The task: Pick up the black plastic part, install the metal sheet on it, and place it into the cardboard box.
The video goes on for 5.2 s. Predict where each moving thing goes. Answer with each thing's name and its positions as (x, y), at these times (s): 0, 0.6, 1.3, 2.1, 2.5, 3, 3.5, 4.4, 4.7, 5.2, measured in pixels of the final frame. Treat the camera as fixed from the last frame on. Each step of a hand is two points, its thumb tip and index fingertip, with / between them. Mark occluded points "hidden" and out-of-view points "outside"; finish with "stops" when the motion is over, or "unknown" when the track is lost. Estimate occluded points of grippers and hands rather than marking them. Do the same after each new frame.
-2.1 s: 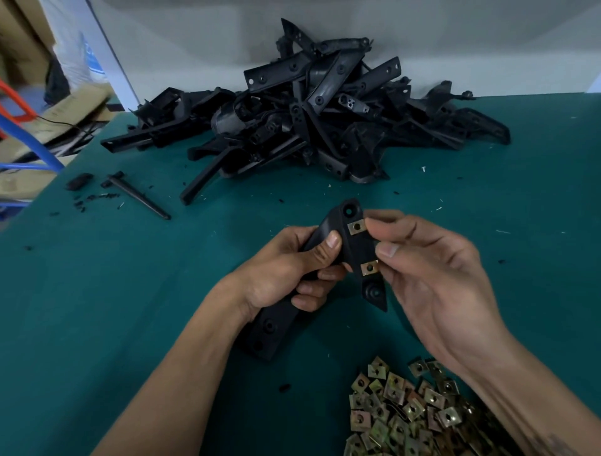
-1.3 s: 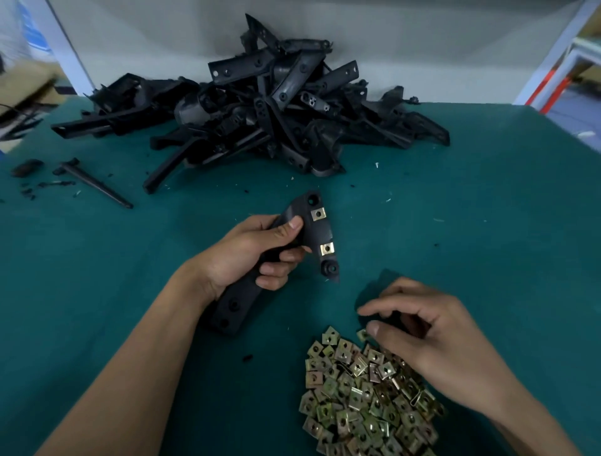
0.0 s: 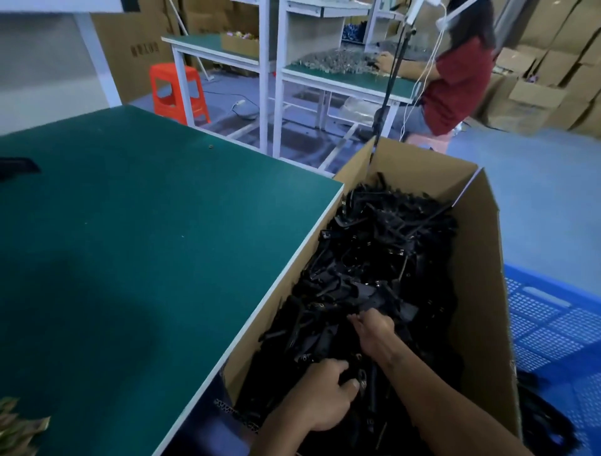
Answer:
left hand: (359, 373)/(349, 356) outside outside outside outside outside outside outside outside outside
right hand: (359, 316)/(362, 310) (87, 283)/(69, 284) outside outside outside outside outside outside outside outside

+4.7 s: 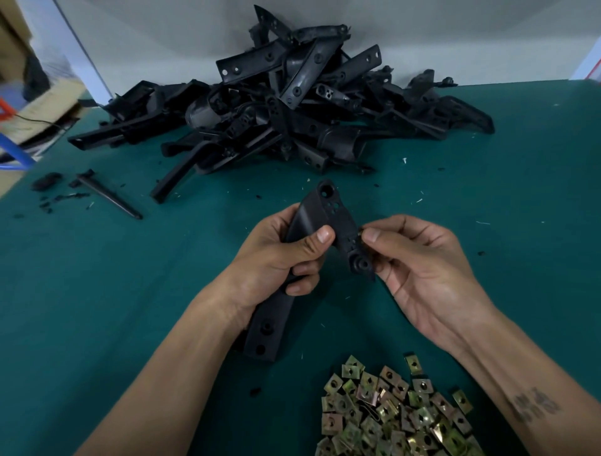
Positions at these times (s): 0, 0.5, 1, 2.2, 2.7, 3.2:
brass metal clip: (361, 234) (362, 235) (361, 238) (345, 239) (354, 238) (355, 248)
left hand: (335, 236)/(331, 232) (334, 236)/(332, 228) (333, 236)/(333, 228) (324, 230)/(319, 226) (333, 230)/(324, 233) (313, 200)/(334, 242)
right hand: (367, 239)/(366, 233) (368, 234)/(369, 230) (365, 242)/(370, 238) (373, 234)/(346, 239) (428, 364)/(402, 336) (436, 341)/(428, 324)

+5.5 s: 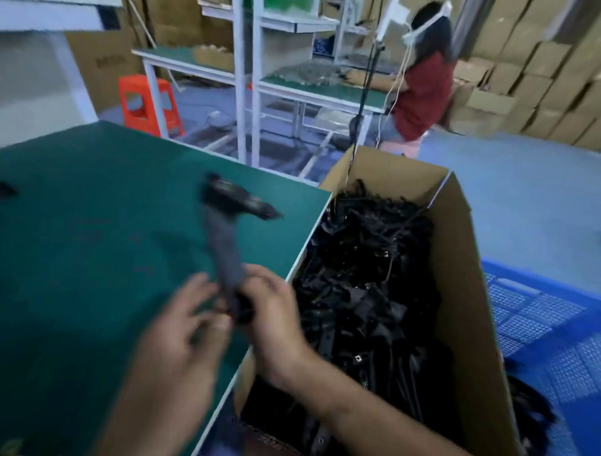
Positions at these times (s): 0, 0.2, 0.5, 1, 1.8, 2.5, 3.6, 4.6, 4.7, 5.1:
black plastic part: hidden (348, 260) (379, 301) hidden hidden hidden hidden hidden hidden hidden

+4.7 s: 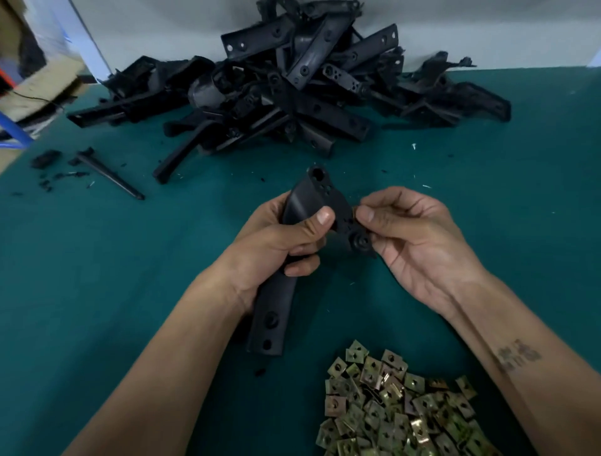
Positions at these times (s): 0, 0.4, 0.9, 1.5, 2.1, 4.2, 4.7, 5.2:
black plastic part: (289, 249) (310, 253) (272, 252) (231, 276) (224, 282) hidden hidden hidden
brass metal clip: (356, 212) (360, 221) (358, 219) (354, 222) (363, 239) hidden hidden hidden
left hand: (334, 215)/(318, 219) (336, 218)/(321, 216) (338, 219)/(324, 216) (323, 199)/(323, 216) (335, 210)/(335, 224) unknown
right hand: (363, 218)/(365, 203) (366, 221)/(356, 208) (368, 212)/(357, 216) (390, 342)/(377, 323) (403, 226)/(403, 203) outside unknown

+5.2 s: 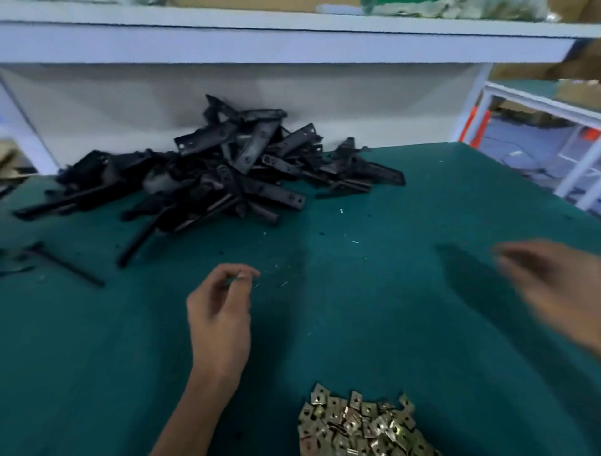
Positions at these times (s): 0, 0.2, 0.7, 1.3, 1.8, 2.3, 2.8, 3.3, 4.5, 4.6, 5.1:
black plastic part: (380, 174) (380, 174) (378, 154) (304, 227) (225, 257) (240, 273) (251, 299) (253, 299) (258, 299) stops
brass metal clip: hidden hidden hidden hidden hidden hidden (313, 400) (314, 354) (320, 272) (319, 271) (311, 287)
left hand: (243, 274)/(255, 280) (239, 276)/(252, 279) (247, 271)/(256, 274) (262, 266)/(170, 241) (180, 246)/(256, 235) (276, 246)/(239, 297) (291, 285)/(259, 297) (280, 278)/(254, 307) (289, 286)/(263, 308) (288, 286)/(262, 309) (299, 291)/(273, 299)
right hand: (460, 255)/(454, 246) (346, 211)/(352, 180) (353, 135)/(364, 131) (322, 256)/(310, 254) (264, 309)/(273, 318) (347, 376)/(333, 368) (309, 395)/(309, 394) (316, 350)/(296, 342) (323, 272)/(326, 261) (322, 274)/(322, 267) (316, 290)/(316, 279)

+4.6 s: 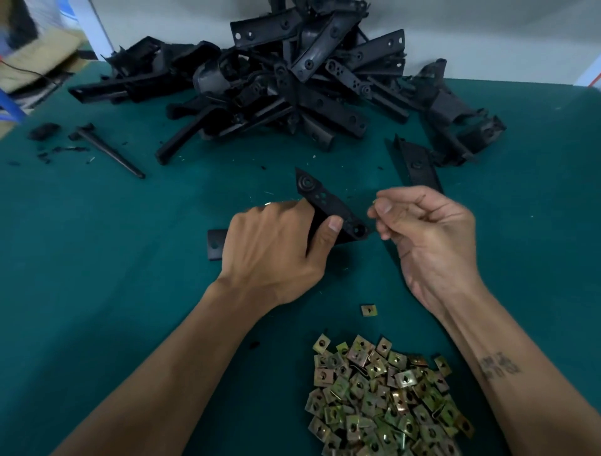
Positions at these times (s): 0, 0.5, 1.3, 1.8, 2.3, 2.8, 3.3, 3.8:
black plastic part: (296, 223) (299, 227) (285, 222) (303, 231) (315, 239) (313, 242) (307, 240) (297, 229)
brass metal clip: (375, 202) (362, 217) (338, 204) (358, 224) (373, 248) (370, 251) (364, 249) (354, 220)
brass metal clip: (369, 310) (369, 310) (369, 310) (386, 232) (358, 204) (356, 214) (339, 221) (326, 195)
left hand: (336, 210)/(300, 231) (347, 219)/(313, 225) (324, 197)/(290, 224) (342, 215)/(305, 234) (360, 238)/(319, 243) (357, 237)/(324, 245) (350, 234)/(307, 249) (331, 211)/(299, 232)
right hand: (379, 206)/(380, 198) (368, 222)/(370, 209) (376, 304)/(361, 281) (387, 225)/(377, 229) (363, 209)/(370, 204) (363, 206)/(368, 220) (360, 219)/(356, 238) (345, 230)/(355, 213)

